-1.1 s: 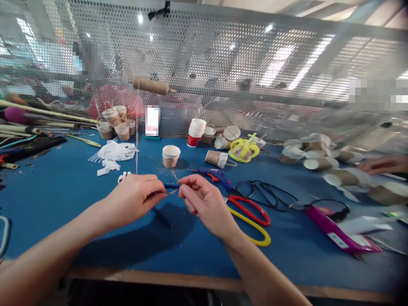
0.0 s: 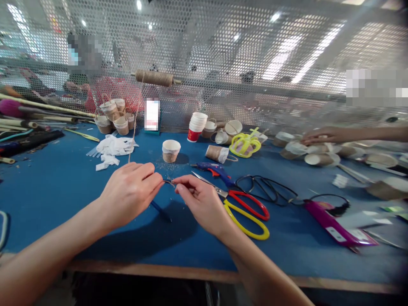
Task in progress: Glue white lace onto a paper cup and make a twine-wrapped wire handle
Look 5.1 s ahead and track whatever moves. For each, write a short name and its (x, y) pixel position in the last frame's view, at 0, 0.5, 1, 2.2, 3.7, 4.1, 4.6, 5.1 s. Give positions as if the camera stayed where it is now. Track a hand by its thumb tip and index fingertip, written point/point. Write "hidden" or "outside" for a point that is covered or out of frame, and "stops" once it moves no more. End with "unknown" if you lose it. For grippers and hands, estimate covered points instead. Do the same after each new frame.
thin metal wire: (171, 183) (170, 182) (171, 182) (170, 185) (169, 195) (173, 186) (168, 199) (174, 186)
jute twine strand: (133, 140) (134, 141) (134, 141) (136, 142) (141, 140) (143, 142) (144, 143) (147, 144)
left hand: (162, 180)/(159, 183) (163, 180)/(158, 183) (162, 181)/(159, 183) (163, 185)/(159, 188) (165, 186)/(163, 189) (165, 189)/(163, 193) (164, 189)/(163, 194) (168, 192)/(168, 194)
right hand: (177, 185)/(171, 184) (173, 185)/(171, 187) (174, 186)/(173, 191) (173, 186)/(171, 192) (174, 195)/(171, 203) (177, 187)/(176, 196) (176, 196)/(173, 205) (178, 186)/(176, 195)

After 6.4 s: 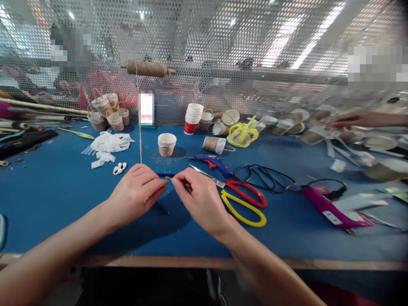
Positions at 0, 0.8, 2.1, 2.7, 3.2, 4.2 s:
thin metal wire: (170, 178) (164, 200) (172, 179) stops
right hand: (175, 178)/(174, 186) (167, 197)/(170, 205) (176, 178)/(174, 185) (170, 197)/(170, 205) (174, 180)/(173, 187) (175, 180)/(172, 186)

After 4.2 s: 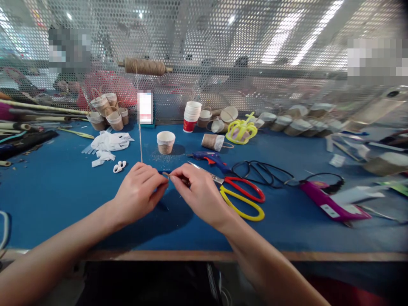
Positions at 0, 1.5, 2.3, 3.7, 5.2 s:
thin metal wire: (168, 175) (171, 177) (169, 174) (175, 207) (171, 197)
jute twine strand: (140, 138) (147, 137) (149, 138) (150, 141) (146, 137)
left hand: (167, 182)/(166, 186) (166, 177)/(164, 179) (165, 173)/(163, 176) (173, 187)/(169, 189) (167, 172)/(162, 175)
right hand: (173, 176)/(170, 181) (171, 177)/(171, 182) (169, 174)/(171, 176) (174, 176)/(167, 168) (160, 179)/(166, 183)

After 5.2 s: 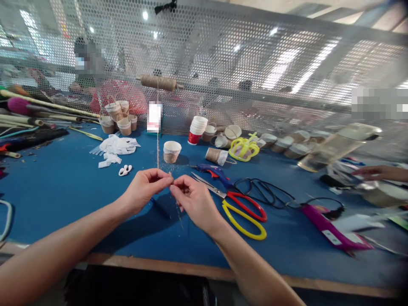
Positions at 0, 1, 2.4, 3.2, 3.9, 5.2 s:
thin metal wire: (177, 205) (178, 214) (171, 188) (177, 213) (177, 215) (174, 208)
right hand: (167, 186)/(172, 190) (167, 191)/(169, 195) (169, 186)/(171, 190) (168, 194)/(168, 198) (167, 190)/(172, 194) (165, 191)/(167, 196)

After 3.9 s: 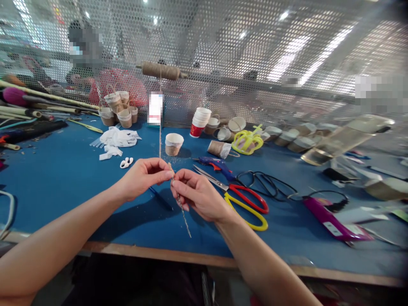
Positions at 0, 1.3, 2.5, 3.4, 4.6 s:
thin metal wire: (182, 207) (178, 200) (163, 206) (153, 203) (156, 206)
left hand: (174, 173)/(169, 177) (174, 173)/(168, 176) (176, 191)/(170, 194) (171, 190)/(166, 192) (175, 190)/(168, 194)

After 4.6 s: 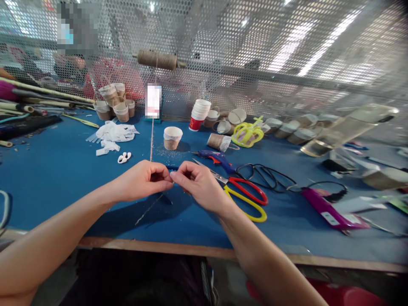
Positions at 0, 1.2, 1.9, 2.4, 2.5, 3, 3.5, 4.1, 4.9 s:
thin metal wire: (155, 201) (161, 199) (160, 200) (167, 201) (168, 198) (172, 187) (176, 197) (179, 200) (179, 204)
jute twine strand: (152, 137) (153, 138) (155, 139) (155, 137) (154, 135) (155, 118) (159, 124) (163, 128) (170, 129)
left hand: (174, 185)/(167, 189) (174, 182)/(166, 184) (176, 183)/(169, 186) (177, 182)/(170, 186) (177, 182)/(169, 187) (176, 161)/(168, 169) (171, 166)/(167, 171) (170, 169)/(168, 177) (166, 170)/(163, 178)
right hand: (169, 172)/(180, 183) (170, 171)/(177, 176) (170, 172)/(179, 179) (171, 170)/(178, 177) (170, 171)/(178, 178) (172, 160)/(171, 172) (168, 175)/(170, 180) (169, 175)/(168, 181) (168, 179)/(167, 185)

